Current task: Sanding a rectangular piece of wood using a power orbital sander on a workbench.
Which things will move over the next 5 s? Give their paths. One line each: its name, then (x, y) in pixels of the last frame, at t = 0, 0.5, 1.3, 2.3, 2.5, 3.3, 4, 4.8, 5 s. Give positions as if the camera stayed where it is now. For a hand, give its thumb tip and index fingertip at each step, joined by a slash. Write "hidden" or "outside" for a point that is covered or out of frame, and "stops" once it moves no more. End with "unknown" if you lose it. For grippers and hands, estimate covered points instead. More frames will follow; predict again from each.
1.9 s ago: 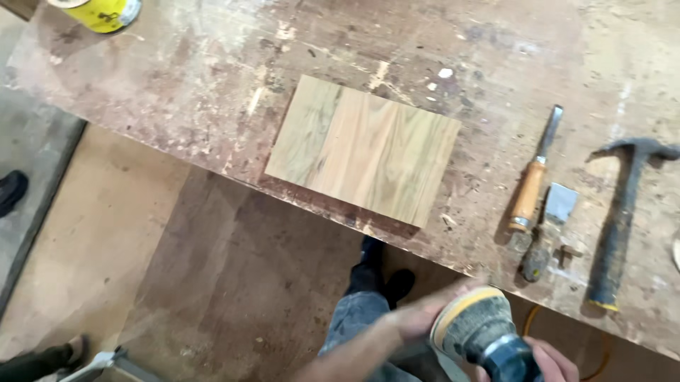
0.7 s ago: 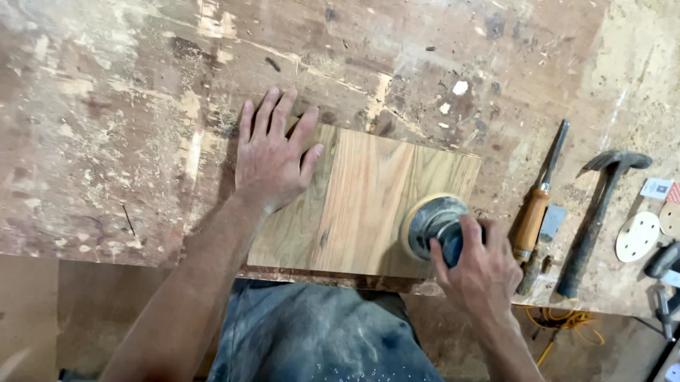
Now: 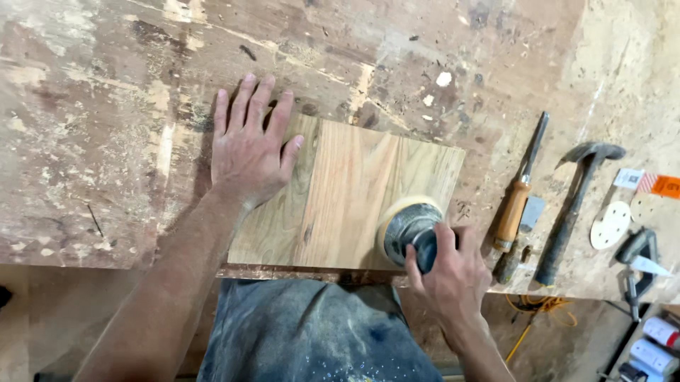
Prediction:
blue-grey orbital sander: (416, 238) (440, 194) (432, 234) (434, 196) (446, 160) (419, 191) (388, 207) (390, 206) (421, 142)
left hand: (300, 136)/(292, 93) (297, 130)/(290, 92) (280, 129)/(268, 89) (288, 121)/(286, 102) (289, 121)/(285, 102) (280, 119)/(272, 90) (266, 116)/(267, 94) (269, 115)/(269, 100) (269, 113)/(270, 100)
right hand: (412, 244)/(442, 223) (435, 197)/(465, 180) (420, 237)/(434, 225) (432, 200)/(448, 186) (446, 165)/(468, 151) (409, 196)/(430, 179) (372, 220)/(389, 210) (383, 215)/(400, 202) (417, 154)/(440, 135)

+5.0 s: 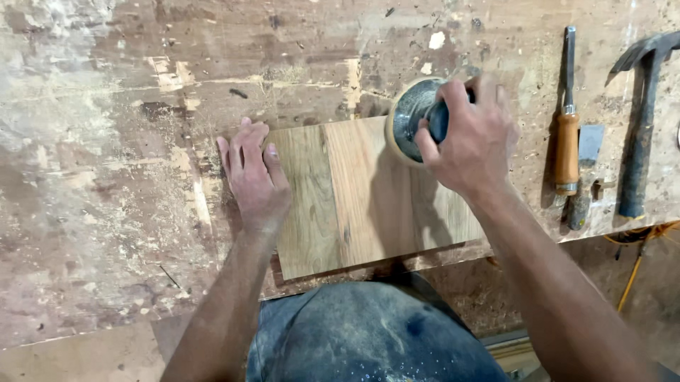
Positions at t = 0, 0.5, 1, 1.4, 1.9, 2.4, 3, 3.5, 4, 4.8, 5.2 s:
blue-grey orbital sander: (424, 121) (435, 162) (449, 230) (461, 159) (467, 117) (455, 210) (418, 242) (390, 174) (365, 124) (337, 226) (342, 143)
left hand: (269, 146)/(267, 133) (266, 149)/(272, 132) (264, 152)/(270, 133) (264, 148)/(262, 133) (264, 149)/(267, 133) (258, 151)/(266, 131) (260, 152)/(266, 127) (268, 163)/(253, 115) (276, 160)/(216, 87) stops
right hand: (424, 134)/(442, 108) (432, 167)/(447, 145) (444, 235)/(458, 220) (460, 166)/(476, 143) (467, 126)/(486, 103) (453, 223)/(464, 205) (413, 252)/(422, 235) (383, 189)/(396, 164) (360, 143)/(375, 108) (330, 231)/(342, 212) (335, 157)/(349, 126)

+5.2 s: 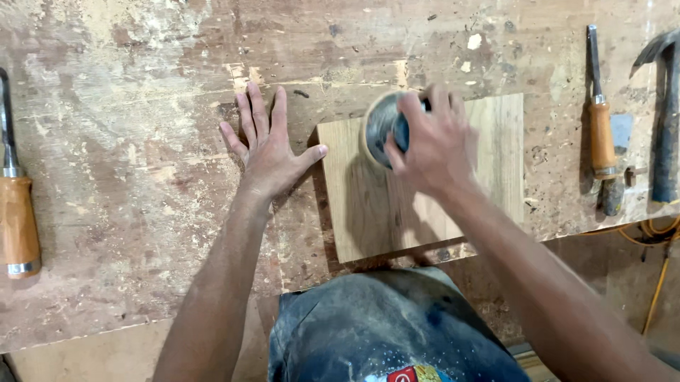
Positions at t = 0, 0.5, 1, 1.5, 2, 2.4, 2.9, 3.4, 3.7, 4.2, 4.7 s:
blue-grey orbital sander: (394, 131) (376, 160) (369, 206) (367, 236) (367, 226) (368, 158) (376, 145) (371, 188) (380, 183) (374, 126) (391, 183)
left hand: (329, 148)/(278, 86) (329, 135)/(263, 57) (326, 131)/(265, 56) (325, 130)/(262, 60) (327, 129)/(262, 58) (330, 128)/(263, 59) (328, 130)/(267, 60) (327, 129)/(265, 60) (325, 128)/(262, 60) (322, 131)/(258, 83) (356, 272)/(365, 259)
right hand: (387, 145)/(401, 115) (368, 172)/(382, 149) (357, 218)/(364, 199) (354, 250)/(359, 227) (357, 237)/(364, 219) (361, 173)/(374, 151) (369, 161)/(382, 136) (364, 197)/(370, 180) (376, 196)/(379, 175) (369, 144)/(378, 114) (389, 198)/(392, 176)

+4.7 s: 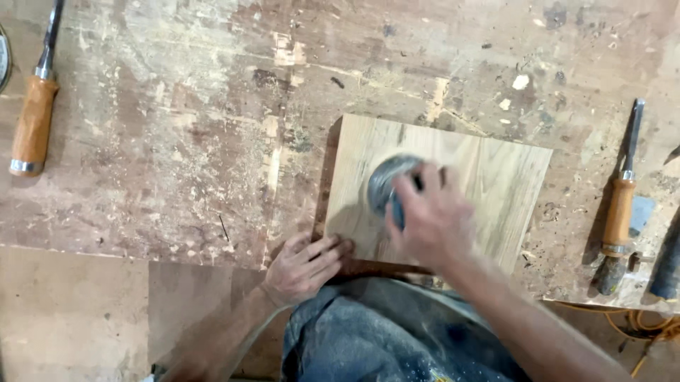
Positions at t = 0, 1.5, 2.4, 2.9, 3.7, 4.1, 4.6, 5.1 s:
blue-grey orbital sander: (398, 189) (360, 178) (392, 132) (400, 180) (428, 135) (408, 233) (421, 195) (450, 122)
left hand: (338, 266)/(351, 256) (335, 276)/(336, 276) (331, 276)/(326, 282) (332, 272)/(326, 279) (328, 271)/(336, 275) (334, 245)/(337, 208) (359, 136)/(357, 98) (358, 127)/(361, 104)
right hand: (393, 203)/(401, 182) (354, 186)/(369, 166) (385, 142)/(403, 123) (385, 185)/(405, 167) (409, 142)/(436, 122) (389, 237)/(406, 226) (403, 209)/(425, 188) (442, 138)/(468, 120)

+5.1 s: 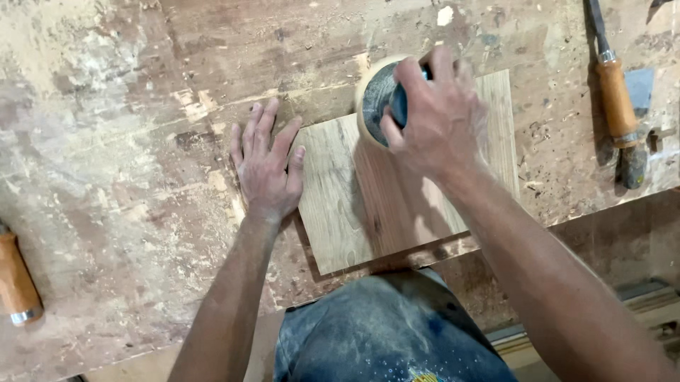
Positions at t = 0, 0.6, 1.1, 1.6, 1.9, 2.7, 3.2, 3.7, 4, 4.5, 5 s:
blue-grey orbital sander: (390, 103) (421, 120) (456, 191) (476, 201) (488, 111) (502, 102) (487, 139) (475, 215) (454, 135) (426, 156) (416, 236)
left hand: (305, 147)/(300, 121) (305, 147)/(296, 129) (302, 150)/(299, 125) (304, 151)/(294, 120) (307, 152)/(296, 120) (310, 152)/(308, 114) (337, 150)/(312, 105) (329, 143)/(306, 101) (321, 142)/(299, 105) (313, 143)/(301, 109) (294, 145)/(272, 104)
right hand: (391, 122)/(406, 93) (422, 129)/(438, 104) (452, 195)/(462, 180) (470, 210)/(482, 192) (478, 124)/(496, 100) (489, 113)/(513, 79) (479, 150)/(497, 125) (469, 221)/(482, 204) (452, 147)/(473, 121) (424, 165)/(439, 140) (411, 242)/(420, 227)

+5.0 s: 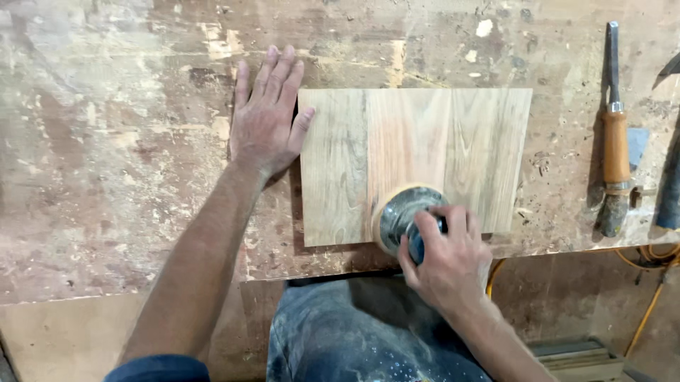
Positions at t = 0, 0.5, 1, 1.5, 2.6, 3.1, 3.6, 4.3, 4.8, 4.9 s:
blue-grey orbital sander: (412, 225) (384, 221) (380, 181) (374, 152) (353, 156) (338, 166) (333, 197) (344, 146) (340, 191) (343, 161)
left hand: (312, 104)/(298, 58) (302, 99)/(299, 62) (306, 97)/(314, 73) (305, 96)/(307, 79) (311, 91)/(304, 89) (321, 97)/outside (316, 98)/outside (315, 99)/outside stops
right hand: (405, 231)/(418, 217) (376, 229)/(390, 211) (379, 185)/(395, 165) (371, 163)/(390, 140) (346, 172)/(362, 151) (330, 177)/(344, 155) (323, 212)/(340, 194) (336, 161)/(351, 139) (328, 205)/(345, 185) (334, 177)/(350, 156)

